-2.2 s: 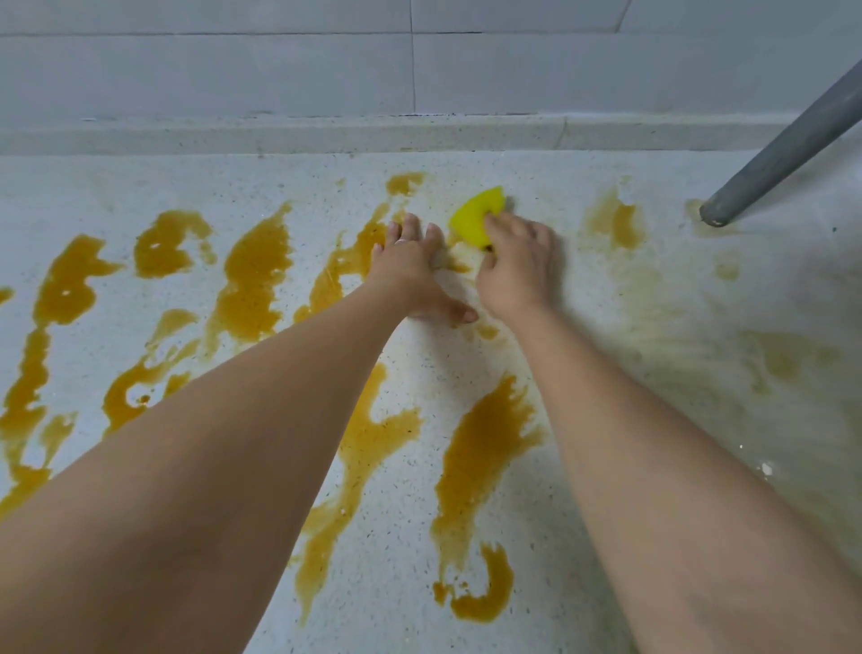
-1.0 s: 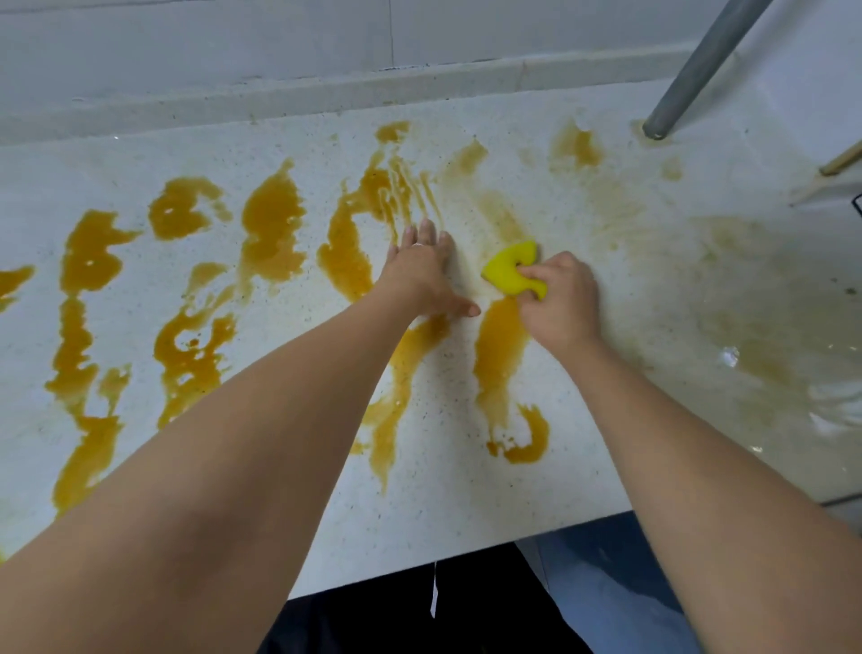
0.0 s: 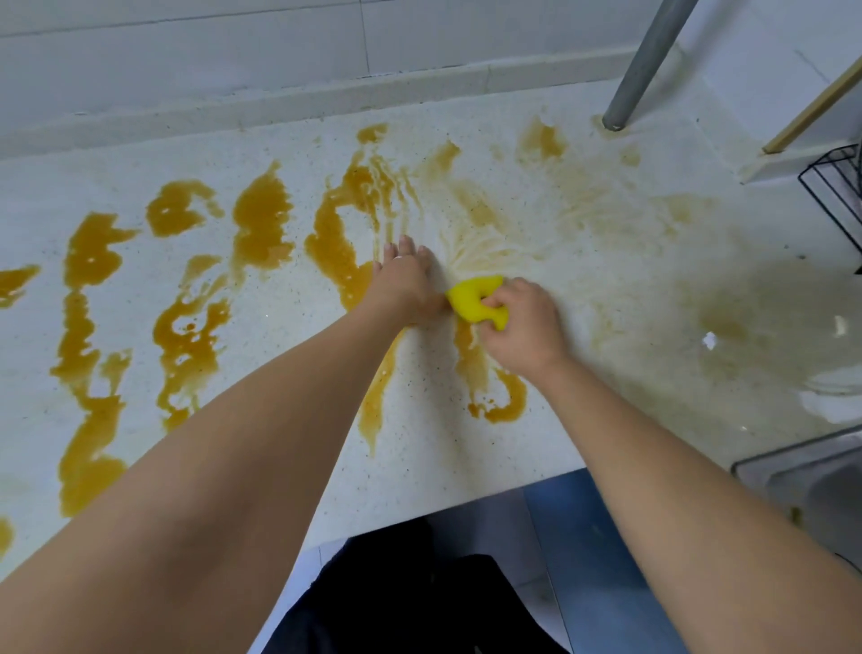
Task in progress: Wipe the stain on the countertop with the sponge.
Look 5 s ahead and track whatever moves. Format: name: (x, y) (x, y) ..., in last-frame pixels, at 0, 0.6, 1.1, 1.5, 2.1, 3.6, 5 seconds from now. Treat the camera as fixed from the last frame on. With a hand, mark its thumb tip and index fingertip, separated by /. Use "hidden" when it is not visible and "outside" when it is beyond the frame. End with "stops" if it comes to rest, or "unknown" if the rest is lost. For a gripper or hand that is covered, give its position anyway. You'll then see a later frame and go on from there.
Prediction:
yellow sponge: (477, 301) (498, 326) (487, 360) (523, 372) (529, 361) (693, 363) (844, 327)
left hand: (446, 296)/(420, 242) (451, 321)/(414, 266) (451, 322)/(417, 264) (452, 321)/(417, 266) (485, 314)/(453, 256) (657, 325)/(634, 271) (741, 316)/(724, 279)
right hand: (484, 320)/(486, 307) (510, 345)/(499, 321) (506, 372)/(494, 350) (544, 386)/(535, 364) (550, 382)/(546, 348) (701, 395)/(715, 361) (861, 355)/(859, 319)

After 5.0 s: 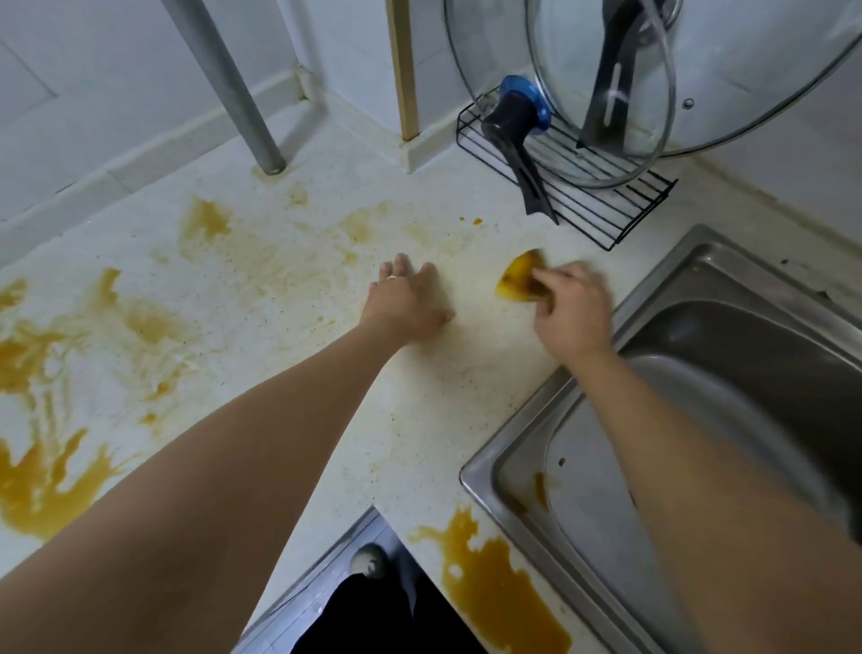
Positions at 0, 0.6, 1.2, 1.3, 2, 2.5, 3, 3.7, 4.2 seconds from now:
yellow sponge: (521, 276) (396, 346) (449, 274) (467, 262) (419, 241) (392, 300) (412, 311) (398, 262) (412, 215)
left hand: (444, 305)/(425, 273) (392, 311)/(354, 270) (391, 284)/(355, 239) (395, 281)/(357, 236) (395, 282)/(354, 231) (329, 313)/(300, 278) (332, 314)/(300, 274) (334, 277)/(296, 246) (338, 281)/(300, 248)
right hand: (542, 297)/(531, 262) (411, 371)/(402, 352) (464, 297)/(466, 273) (478, 281)/(480, 257) (440, 250)/(429, 227) (412, 312)/(400, 290) (426, 332)/(422, 306) (411, 282)/(415, 269) (438, 226)/(429, 212)

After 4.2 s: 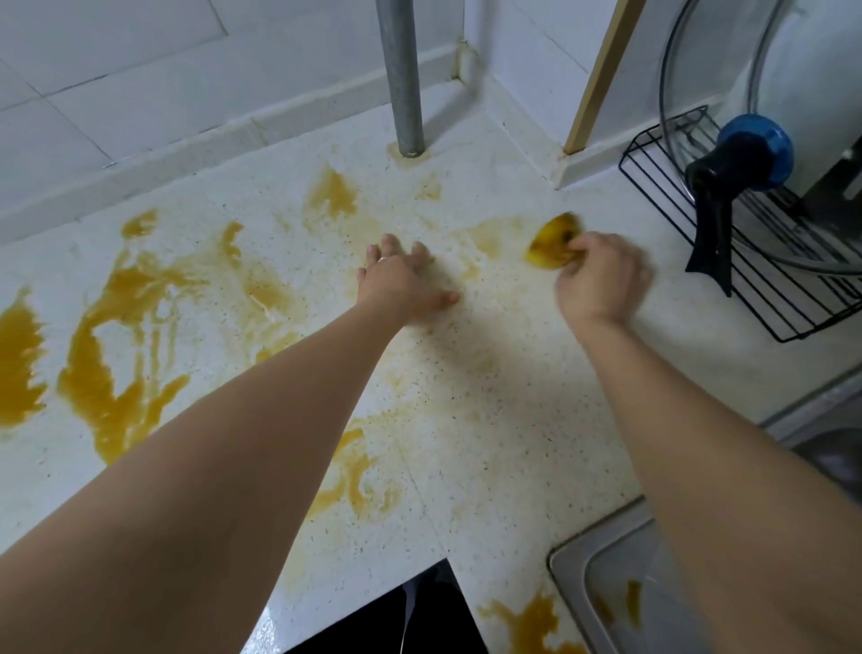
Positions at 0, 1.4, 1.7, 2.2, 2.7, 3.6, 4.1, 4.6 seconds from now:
yellow sponge: (554, 241) (425, 351) (464, 317) (487, 236) (423, 233) (408, 269) (429, 203) (404, 185)
left hand: (453, 292)/(418, 244) (396, 306)/(372, 263) (404, 291)/(378, 250) (407, 276)/(375, 234) (405, 278)/(377, 242) (332, 284)/(308, 249) (328, 241)/(291, 207) (327, 243)/(295, 211)
right hand: (581, 261)/(573, 242) (453, 369)/(446, 337) (476, 336)/(482, 306) (506, 253)/(503, 237) (446, 249)/(441, 223) (417, 290)/(421, 273) (446, 219)/(447, 207) (416, 196)/(415, 187)

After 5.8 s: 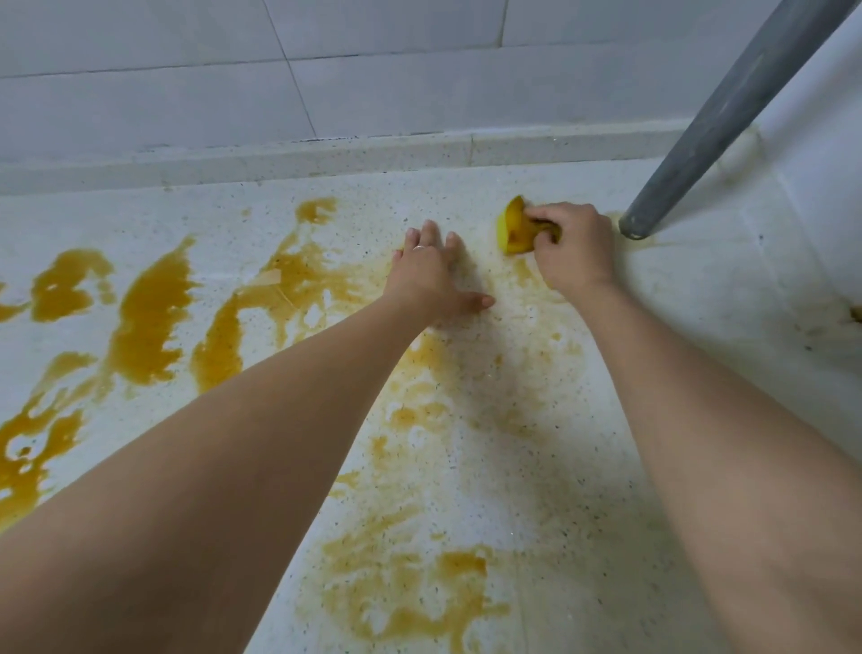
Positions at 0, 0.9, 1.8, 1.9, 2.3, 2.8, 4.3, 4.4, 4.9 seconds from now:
yellow sponge: (520, 227) (579, 317) (521, 390) (557, 395) (491, 426) (464, 476) (394, 604) (454, 574) (319, 566)
left hand: (491, 295)/(451, 227) (486, 331)/(457, 263) (443, 365)/(421, 301) (444, 365)/(420, 300) (446, 366)/(422, 298) (450, 419)/(443, 335) (381, 514)/(367, 437) (349, 507)/(339, 431) (299, 511)/(298, 440)
right hand: (543, 231)/(523, 211) (602, 338)/(589, 316) (540, 408)/(536, 385) (566, 417)/(568, 398) (491, 445)/(503, 427) (474, 498)/(482, 473) (413, 637)/(410, 588) (474, 611)/(472, 565) (333, 600)/(334, 559)

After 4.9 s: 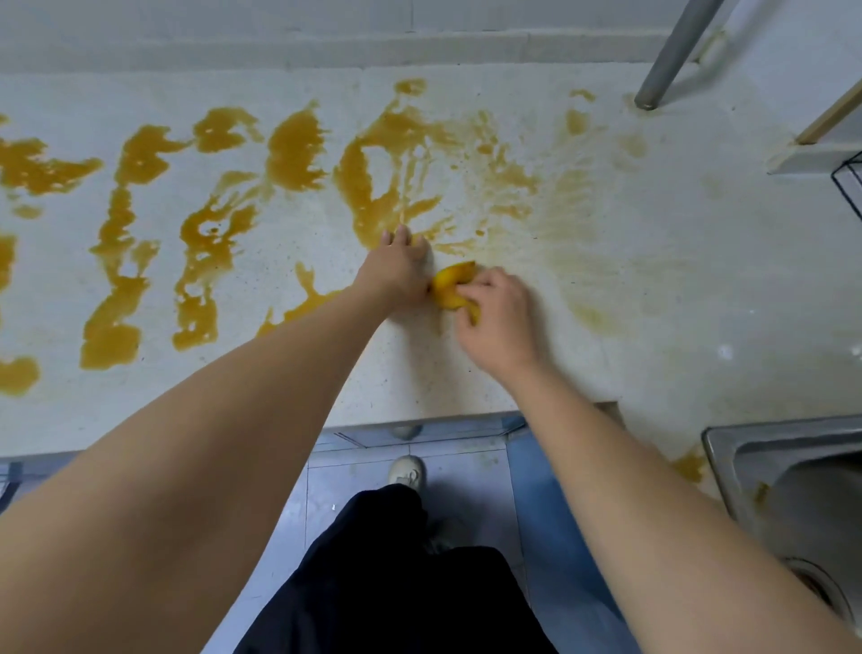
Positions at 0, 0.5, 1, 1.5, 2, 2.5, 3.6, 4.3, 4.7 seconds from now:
yellow sponge: (454, 286) (542, 234) (492, 205) (535, 179) (470, 177) (478, 158) (506, 118) (498, 94) (497, 108)
left hand: (427, 268)/(418, 229) (438, 265)/(427, 220) (456, 213)/(430, 163) (458, 214)/(431, 161) (457, 213)/(431, 160) (457, 214)/(429, 161) (451, 175)/(413, 110) stops
right hand: (468, 302)/(460, 288) (555, 254)/(555, 248) (504, 228)/(500, 205) (539, 200)/(541, 194) (487, 191)/(484, 171) (486, 177)/(485, 168) (524, 130)/(520, 123) (514, 111)/(509, 106) (514, 125)/(505, 114)

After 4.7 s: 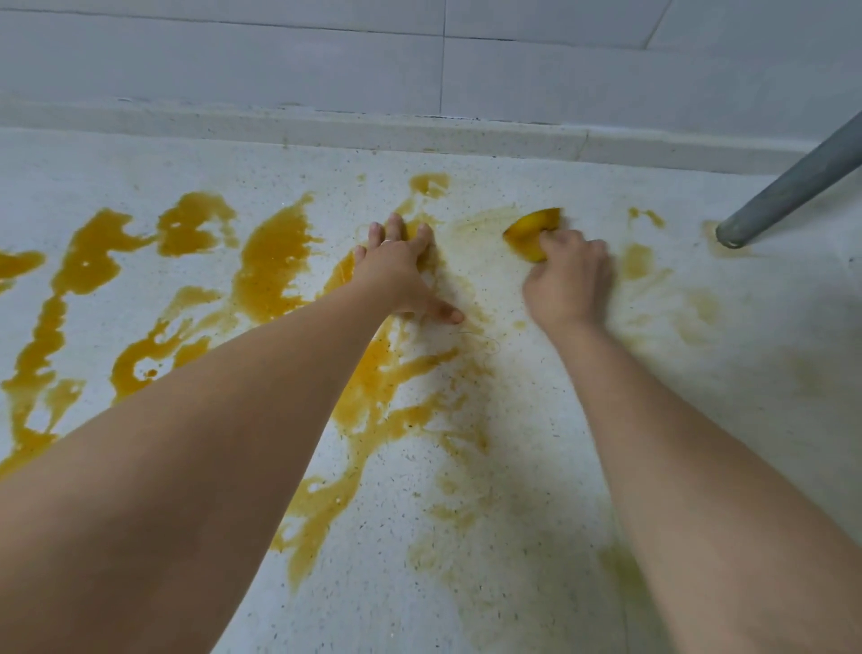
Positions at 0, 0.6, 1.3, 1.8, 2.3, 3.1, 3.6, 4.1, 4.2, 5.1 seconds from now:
yellow sponge: (532, 233) (480, 210) (408, 200) (359, 300) (454, 303) (419, 361) (336, 423) (441, 399) (436, 397) (240, 507)
left hand: (460, 315)/(424, 217) (413, 245)/(386, 188) (374, 224)/(351, 176) (342, 268)/(332, 226) (347, 296)/(334, 240) (322, 352)/(293, 293) (317, 374)/(295, 310) (317, 379)/(297, 312) (316, 378)/(295, 311) (249, 444)/(216, 371)
right hand: (550, 261)/(541, 239) (497, 231)/(495, 200) (437, 208)/(416, 191) (376, 303)/(362, 294) (462, 318)/(467, 300) (433, 381)/(435, 360) (349, 445)/(353, 421) (453, 417)/(461, 395) (436, 419)/(448, 401) (255, 530)/(259, 501)

